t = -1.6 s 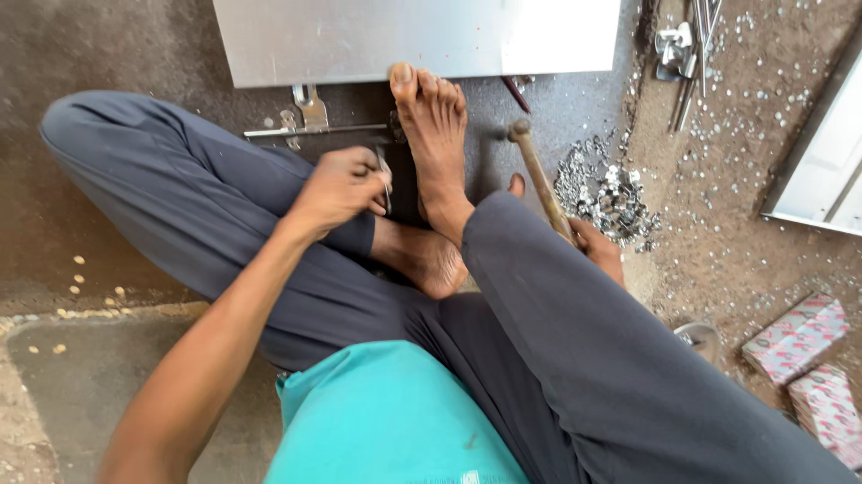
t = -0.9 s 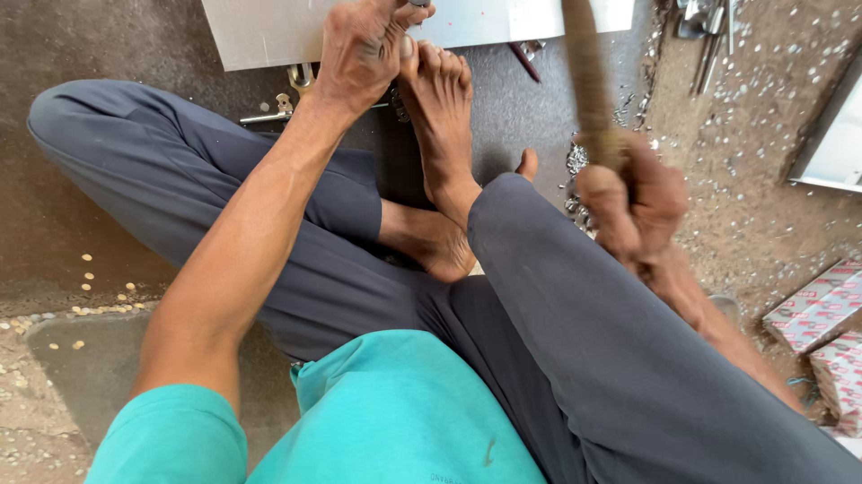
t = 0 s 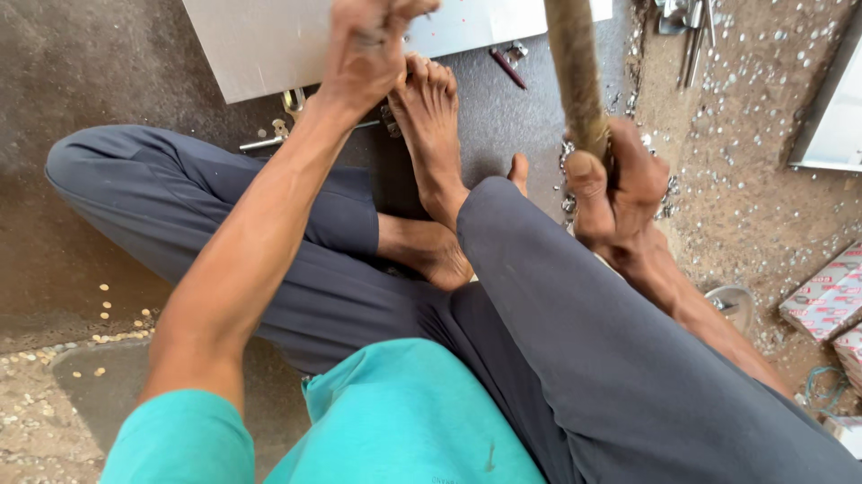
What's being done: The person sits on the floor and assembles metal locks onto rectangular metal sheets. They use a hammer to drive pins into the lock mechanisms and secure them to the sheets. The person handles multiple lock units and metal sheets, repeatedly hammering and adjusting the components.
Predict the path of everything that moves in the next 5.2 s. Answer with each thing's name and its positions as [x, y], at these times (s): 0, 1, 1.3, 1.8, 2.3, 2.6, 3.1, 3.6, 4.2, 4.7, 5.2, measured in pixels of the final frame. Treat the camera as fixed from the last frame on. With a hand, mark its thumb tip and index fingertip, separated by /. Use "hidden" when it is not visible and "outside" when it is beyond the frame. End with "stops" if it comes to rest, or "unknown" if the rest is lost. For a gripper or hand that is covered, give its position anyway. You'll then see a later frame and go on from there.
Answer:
rectangular sheet metal panel: [411, 30] [411, 30] [411, 30] [411, 30] [411, 30] [411, 30] [411, 30] [341, 5] [395, 13] stops
wooden-handled hammer: [576, 74] [556, 62] [528, 48] [649, 21] [643, 52] [607, 39] [613, 48] outside [448, 23] [477, 2] outside
right hand: [577, 151]/[575, 136] [554, 145]/[556, 129] [541, 131]/[544, 129] [611, 117]/[601, 128] [590, 113]/[585, 120] [582, 134]/[580, 142] [580, 126]/[579, 129] outside [502, 103]/[511, 82] [512, 89]/[514, 77] [538, 78]/[531, 66]

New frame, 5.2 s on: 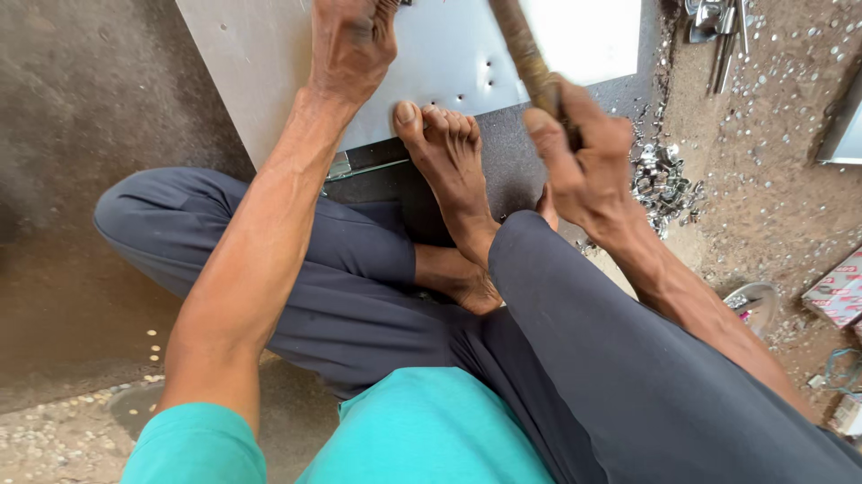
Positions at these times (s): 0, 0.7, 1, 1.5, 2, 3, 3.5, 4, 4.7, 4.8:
rectangular sheet metal panel: [418, 65] [418, 65] [418, 65] [418, 65] [428, 37] [371, 66] stops
wooden-handled hammer: [525, 56] [700, 17] [558, 26] [550, 178] [599, 209] stops
flat-headed steel punch: hidden outside outside [353, 3] [412, 228] stops
small shiny lock latch: hidden hidden hidden hidden hidden [263, 207] [375, 184] [477, 132] [467, 147] [463, 140]
left hand: outside outside outside [366, 34]/[375, 39] [339, 161]/[332, 125] [263, 203]/[259, 176] [374, 198]/[369, 179] [475, 156]/[476, 130] [464, 161]/[468, 143] [463, 158]/[467, 140]
right hand: [556, 119]/[548, 105] [660, 118]/[643, 87] [569, 121]/[568, 101] [566, 227]/[574, 203] [538, 115]/[544, 74] [625, 130]/[625, 133] [615, 129]/[613, 133] [544, 140]/[548, 135] [491, 165]/[491, 149] [479, 171]/[485, 155]

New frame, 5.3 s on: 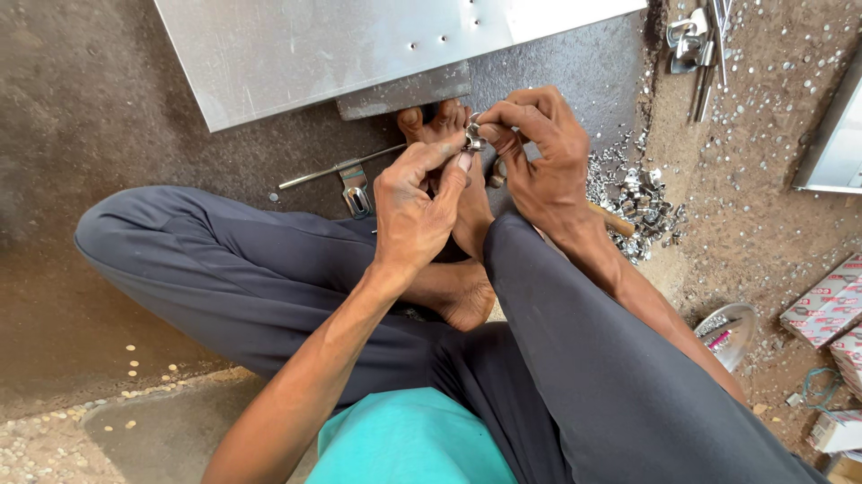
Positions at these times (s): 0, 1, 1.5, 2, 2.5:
rectangular sheet metal panel: [364, 43] outside hidden outside outside
small shiny lock latch: [473, 136] outside hidden hidden hidden
gray steel anvil block: [404, 91] [404, 91] [395, 65] [387, 42] [380, 24]
left hand: [465, 158]/[465, 130] [328, 103]/[333, 98] [522, 115]/[539, 90] [353, 12]/[362, 14] outside
right hand: [482, 130]/[486, 116] [435, 79]/[433, 6] outside [417, 37]/[419, 36] [343, 1]/outside

